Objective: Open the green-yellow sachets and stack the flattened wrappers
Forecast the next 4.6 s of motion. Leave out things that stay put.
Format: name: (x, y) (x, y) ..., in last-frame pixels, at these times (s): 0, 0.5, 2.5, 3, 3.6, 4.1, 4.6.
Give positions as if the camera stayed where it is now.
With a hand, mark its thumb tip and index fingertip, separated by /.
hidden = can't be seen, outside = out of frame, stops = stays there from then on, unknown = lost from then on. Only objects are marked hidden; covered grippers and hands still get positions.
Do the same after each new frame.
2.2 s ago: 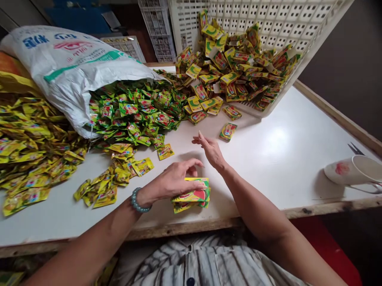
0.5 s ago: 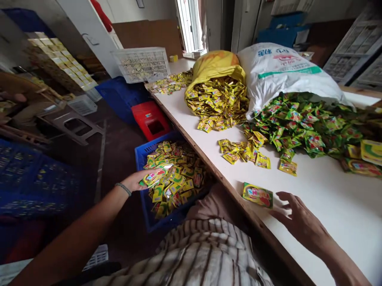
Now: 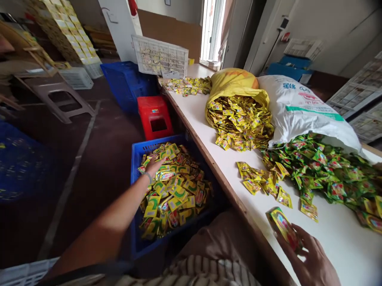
left hand: (169, 155)/(163, 158) (181, 198)/(176, 182) (253, 190)/(257, 177) (257, 192)/(255, 182) (256, 190)/(252, 181) (257, 192)/(255, 181) (254, 172)/(246, 168)
right hand: (280, 237)/(286, 226) (189, 162)/(195, 153) (270, 189)/(267, 180) unknown

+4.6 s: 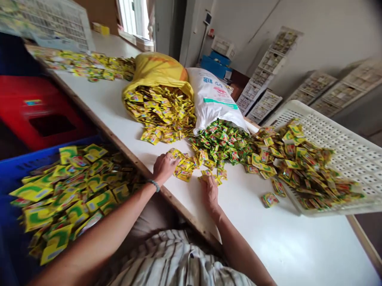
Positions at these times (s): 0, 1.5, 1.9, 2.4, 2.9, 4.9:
white plastic basket of boxes: (319, 159) (319, 159) (319, 159) (319, 159) (319, 159) (336, 170)
bunch of yellow and green sachets: hidden (213, 186) (217, 185) (229, 181) (230, 179) hidden
left hand: (178, 159)/(173, 158) (210, 185)/(207, 181) (221, 189)/(215, 181) (221, 181)/(215, 177) (213, 177)/(212, 172) unknown
right hand: (205, 180)/(201, 176) (220, 190)/(218, 190) (221, 188)/(220, 187) (231, 182)/(229, 182) (238, 181)/(238, 186) (362, 151)/(370, 150)

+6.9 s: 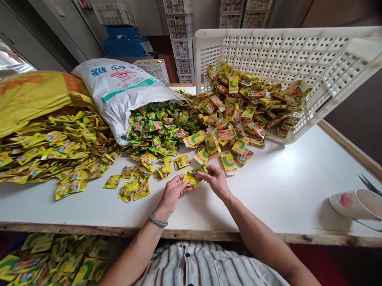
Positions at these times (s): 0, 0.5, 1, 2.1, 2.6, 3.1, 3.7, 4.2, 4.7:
bunch of yellow and green sachets: (195, 176) (201, 176) (225, 157) (222, 158) (208, 168) (200, 168) (191, 169) hidden hidden
small yellow-green box: (202, 156) (202, 156) (202, 161) (193, 181) (195, 184) (190, 184) (188, 184) stops
left hand: (192, 181)/(190, 177) (202, 167)/(198, 172) (203, 160)/(199, 152) (202, 177)/(196, 170) (203, 179)/(198, 174) (197, 176)/(196, 171) (194, 173)/(194, 169) (191, 172)/(187, 167) (192, 174)/(186, 168)
right hand: (197, 174)/(201, 173) (202, 175)/(205, 174) (224, 161)/(224, 160) (218, 159)/(219, 159) (206, 169)/(209, 171) (199, 168)/(199, 170) (194, 170)/(194, 173) (192, 173)/(192, 175) (191, 171)/(191, 175)

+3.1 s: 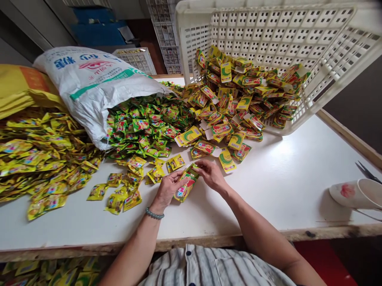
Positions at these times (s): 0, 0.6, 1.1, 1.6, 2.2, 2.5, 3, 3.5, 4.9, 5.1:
bunch of yellow and green sachets: (193, 169) (184, 172) hidden hidden hidden hidden hidden hidden hidden hidden
small yellow-green box: (184, 188) (181, 188) (180, 188) (182, 191) (185, 191) (185, 188) (183, 192) (180, 208) stops
bunch of yellow and green sachets: hidden hidden hidden hidden hidden hidden hidden (175, 163) (193, 168) (194, 166)
left hand: (191, 179)/(189, 173) (187, 177)/(187, 171) (184, 176)/(179, 169) (185, 178)/(178, 171) (186, 178)/(185, 172) (185, 176)/(183, 171) (185, 178)/(182, 171) (176, 173)/(177, 165) (192, 165)/(186, 164) (196, 167)/(186, 162)
right hand: (192, 169)/(193, 171) (187, 173)/(188, 175) (185, 176)/(185, 178) (184, 175)/(185, 178) (190, 177)/(189, 176) (189, 175)/(187, 175) (186, 179)/(184, 177) (188, 172)/(187, 173) (195, 163)/(199, 166) (195, 164)/(197, 164)

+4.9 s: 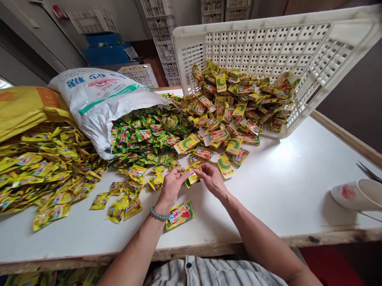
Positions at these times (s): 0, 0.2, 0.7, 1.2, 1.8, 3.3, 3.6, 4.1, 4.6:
bunch of yellow and green sachets: (192, 174) (193, 172) (200, 167) (227, 156) (211, 160) hidden hidden hidden hidden
small yellow-green box: (204, 153) (204, 153) (204, 153) (206, 154) (192, 168) (188, 188) (185, 189) stops
left hand: (190, 171)/(185, 170) (194, 173)/(185, 169) (193, 172)/(184, 170) (207, 161)/(208, 148) (197, 177)/(190, 163) (193, 181)/(190, 173) (190, 178)/(186, 171) (187, 180)/(182, 173) (187, 180)/(180, 174)
right hand: (194, 169)/(197, 172) (193, 170)/(196, 170) (203, 164)/(204, 163) (227, 153)/(228, 153) (212, 159)/(216, 162) (193, 170)/(195, 174) (190, 172)/(188, 175) (187, 177)/(189, 179) (186, 176)/(187, 178)

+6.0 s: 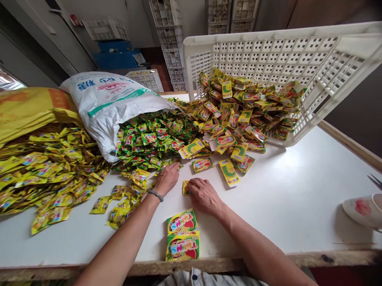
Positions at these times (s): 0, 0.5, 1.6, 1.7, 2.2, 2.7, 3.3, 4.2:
bunch of yellow and green sachets: (186, 188) (192, 184) (199, 178) (199, 179) (214, 173) (224, 163) (210, 174) hidden
small yellow-green box: (202, 164) (202, 164) (202, 164) (202, 164) (203, 164) (200, 171) (197, 189) (191, 195)
left hand: (179, 171)/(182, 164) (189, 180)/(186, 180) (197, 178)/(192, 175) (198, 176)/(194, 175) (209, 177)/(206, 165) (208, 179)/(204, 169) (207, 185)/(199, 180) (204, 187)/(199, 178)
right hand: (192, 196)/(188, 190) (197, 185)/(202, 186) (203, 175)/(212, 176) (200, 177)/(211, 177) (210, 172)/(215, 175) (223, 161)/(223, 164) (206, 174)/(211, 179) (195, 178)/(194, 188)

